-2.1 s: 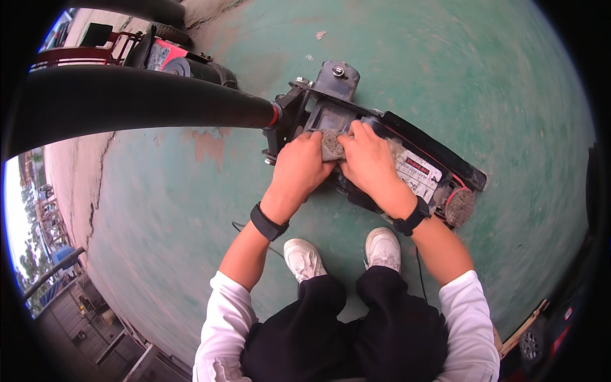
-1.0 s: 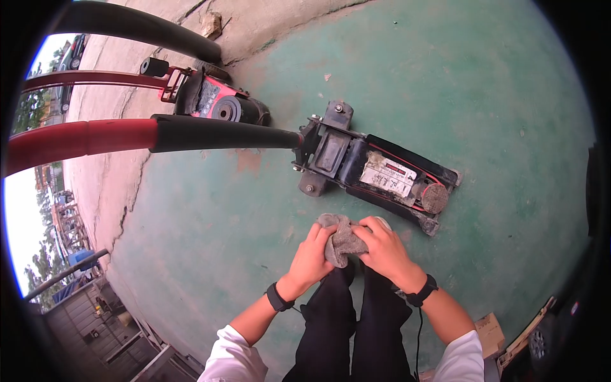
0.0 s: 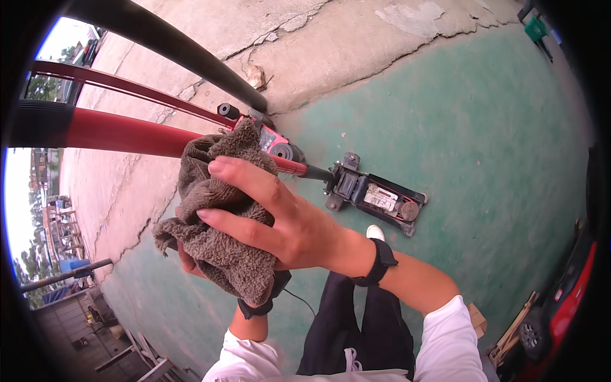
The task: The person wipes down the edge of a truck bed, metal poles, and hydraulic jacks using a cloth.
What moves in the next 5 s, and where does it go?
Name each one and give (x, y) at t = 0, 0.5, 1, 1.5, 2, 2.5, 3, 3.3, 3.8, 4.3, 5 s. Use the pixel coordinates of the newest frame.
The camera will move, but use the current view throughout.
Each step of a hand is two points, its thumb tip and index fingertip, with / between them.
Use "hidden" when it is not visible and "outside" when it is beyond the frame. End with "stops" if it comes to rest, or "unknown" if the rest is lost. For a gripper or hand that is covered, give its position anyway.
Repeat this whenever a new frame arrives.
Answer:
gray-brown cloth: (225, 212) (196, 191) (235, 192) (137, 155) (243, 160) (227, 200) (65, 116) (52, 84) (70, 86) (82, 78) (69, 75)
left hand: (196, 241)/(191, 202) (206, 179)/(165, 175) (249, 199)/(205, 175) (121, 198)/(99, 162) (222, 181)/(192, 164) (213, 210)/(208, 191) (65, 125)/(54, 116) (52, 90)/(40, 92) (69, 92)/(61, 85) (71, 92)/(65, 83) (61, 89)/(57, 81)
right hand: (230, 244)/(203, 218) (197, 199)/(191, 130) (235, 202)/(238, 139) (145, 112)/(147, 72) (268, 146)/(268, 128) (237, 211)/(247, 200) (67, 106)/(71, 90) (57, 76)/(57, 57) (73, 82)/(77, 61) (95, 70)/(100, 57) (78, 73)/(84, 61)

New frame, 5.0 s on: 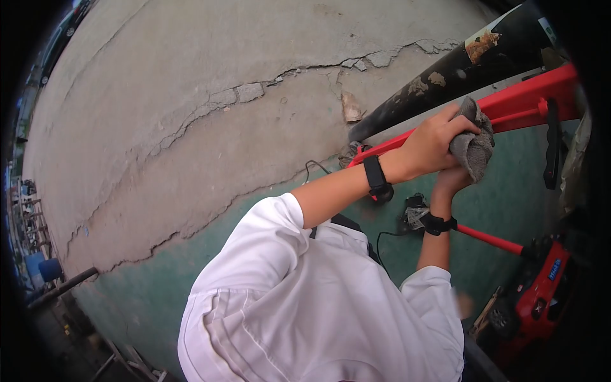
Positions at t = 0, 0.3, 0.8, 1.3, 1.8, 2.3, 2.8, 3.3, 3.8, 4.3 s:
gray-brown cloth: (474, 140) (436, 145) (395, 103) (446, 55) (472, 40) (434, 64) (476, 25) (446, 42) (475, 21) (445, 41)
left hand: (468, 155)/(476, 131) (424, 154)/(434, 136) (389, 97)/(399, 84) (438, 60)/(448, 43) (466, 42)/(477, 30) (430, 56)/(445, 54) (472, 26)/(484, 20) (440, 44)/(454, 40) (472, 27)/(485, 19) (440, 43)/(454, 38)
right hand: (467, 143)/(475, 134) (432, 152)/(437, 146) (386, 111)/(403, 117) (431, 54)/(472, 66) (438, 35)/(483, 51) (408, 63)/(440, 73) unknown

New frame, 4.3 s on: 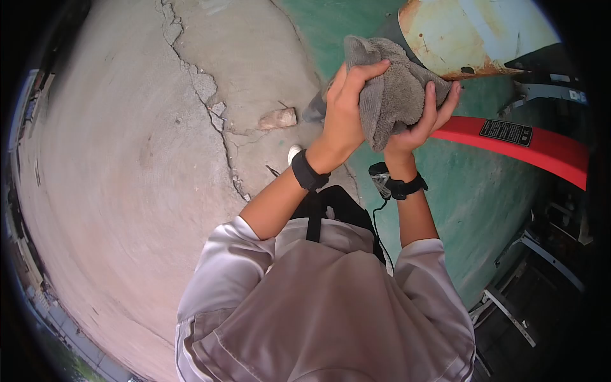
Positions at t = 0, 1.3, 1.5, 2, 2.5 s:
gray-brown cloth: (394, 92) (395, 183) (406, 237) (399, 328) (399, 361)
left hand: (388, 96)/(384, 63) (390, 179)/(392, 171) (402, 236)/(407, 230) (399, 326)/(403, 326) (399, 360)/(399, 361)
right hand: (372, 102)/(430, 80) (397, 194)/(412, 184) (404, 243)/(414, 238) (395, 329)/(399, 330) (398, 362)/(396, 362)

